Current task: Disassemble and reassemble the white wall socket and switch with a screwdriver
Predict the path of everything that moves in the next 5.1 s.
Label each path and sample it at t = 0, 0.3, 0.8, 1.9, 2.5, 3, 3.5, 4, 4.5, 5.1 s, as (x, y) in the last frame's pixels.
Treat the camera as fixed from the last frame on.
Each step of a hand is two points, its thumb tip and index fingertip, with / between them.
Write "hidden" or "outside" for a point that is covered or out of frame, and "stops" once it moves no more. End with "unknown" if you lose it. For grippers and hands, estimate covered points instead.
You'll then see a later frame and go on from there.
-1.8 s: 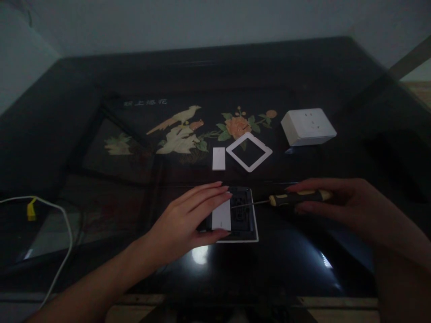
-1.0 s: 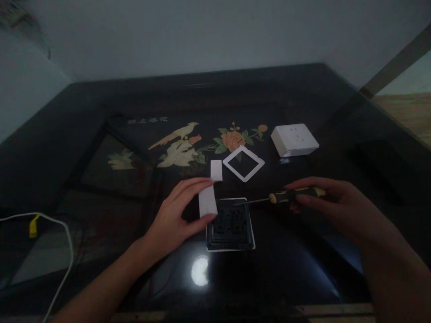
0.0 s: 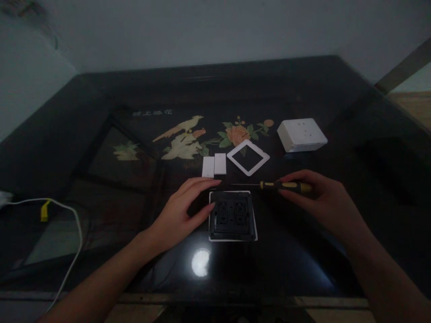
black and yellow screwdriver: (271, 186) (259, 190) (257, 192) (255, 188) stops
left hand: (211, 202)/(220, 185) (221, 240)/(226, 188) (221, 238)/(227, 192) (223, 236)/(227, 191) (223, 237)/(228, 193) (223, 238)/(229, 195) (224, 235)/(230, 194) (222, 228)/(230, 196) (207, 204)/(222, 202) (213, 210)/(228, 199)
right hand: (277, 190)/(278, 182) (267, 196)/(261, 185) (266, 196)/(258, 190) (251, 239)/(245, 202) (255, 236)/(247, 200) (255, 239)/(246, 200) (253, 239)/(244, 198) (242, 178)/(234, 170) (184, 153)/(184, 143) (226, 142)/(219, 143)

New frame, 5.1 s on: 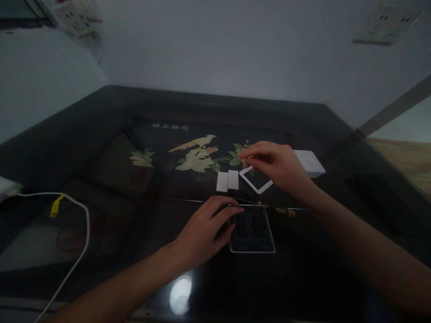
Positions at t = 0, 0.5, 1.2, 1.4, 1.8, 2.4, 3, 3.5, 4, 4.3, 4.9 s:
small metal screw: (240, 161) (271, 220) hidden hidden hidden (262, 227) stops
left hand: (230, 222)/(245, 213) (239, 251)/(245, 208) (238, 252)/(243, 206) (239, 251)/(245, 207) (241, 252)/(244, 208) (239, 252)/(244, 208) (241, 253)/(245, 208) (240, 252)/(246, 208) stops
right hand: (245, 162)/(238, 162) (275, 219)/(273, 217) (276, 222)/(267, 228) (274, 225)/(265, 230) (271, 224)/(263, 228) (265, 226)/(263, 227) (265, 226)/(264, 228) (266, 223)/(265, 227) (267, 223)/(265, 228) (279, 212)/(275, 210) (280, 217)/(279, 209)

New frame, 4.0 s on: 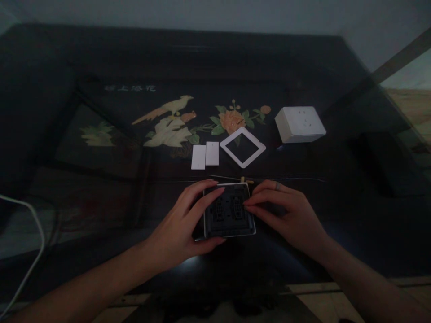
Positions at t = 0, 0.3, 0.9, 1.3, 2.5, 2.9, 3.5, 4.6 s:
black and yellow screwdriver: (251, 181) (251, 181) (253, 182) (330, 163) (323, 196) (327, 212) (291, 209) (287, 216)
right hand: (249, 203)/(246, 209) (264, 189)/(259, 188) (267, 190)/(266, 182) (354, 161)/(367, 147) (343, 187)/(352, 175) (335, 216)/(372, 195) (281, 215)/(279, 216) (274, 242)/(258, 211)

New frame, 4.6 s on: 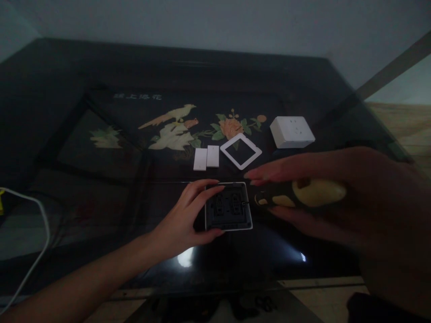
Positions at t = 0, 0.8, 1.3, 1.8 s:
black and yellow screwdriver: (276, 196) (283, 191) stops
right hand: (266, 217)/(253, 193) (273, 193)/(290, 190) (273, 188)/(285, 185) (263, 196)/(270, 185)

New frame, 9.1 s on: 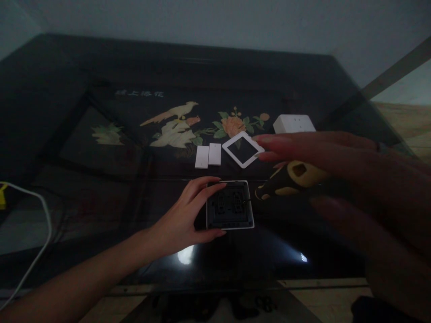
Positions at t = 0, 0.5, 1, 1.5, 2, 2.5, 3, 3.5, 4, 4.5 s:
black and yellow screwdriver: (275, 186) (281, 186) (286, 189) (282, 188) (280, 189) (280, 158) (252, 178) (242, 177) (240, 172) (240, 172)
left hand: (222, 231)/(226, 186) (216, 227)/(227, 188) (217, 226)/(228, 188) (217, 225)/(227, 188) (217, 226)/(228, 189) (213, 208)/(224, 185) (209, 201)/(222, 186) (242, 127)/(243, 125) (247, 120)/(244, 112) (209, 182)/(209, 182)

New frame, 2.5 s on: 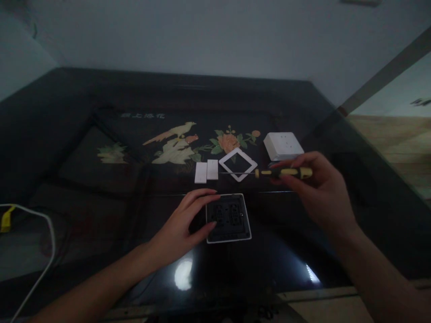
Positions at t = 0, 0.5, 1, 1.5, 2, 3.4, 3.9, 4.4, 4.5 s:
black and yellow screwdriver: (268, 173) (247, 190) (238, 190) (236, 185) stops
left hand: (212, 221)/(222, 198) (209, 214)/(220, 200) (236, 145)/(236, 143) (241, 138)/(238, 131) (208, 196)/(208, 196) (214, 220)/(219, 221) (215, 219)/(220, 219) stops
right hand: (280, 174)/(292, 168) (256, 192)/(255, 188) (249, 192)/(242, 190) (249, 187)/(244, 183) (232, 254)/(226, 206) (228, 245)/(220, 204) (239, 240)/(237, 184) (241, 238)/(236, 187) (242, 238)/(235, 188)

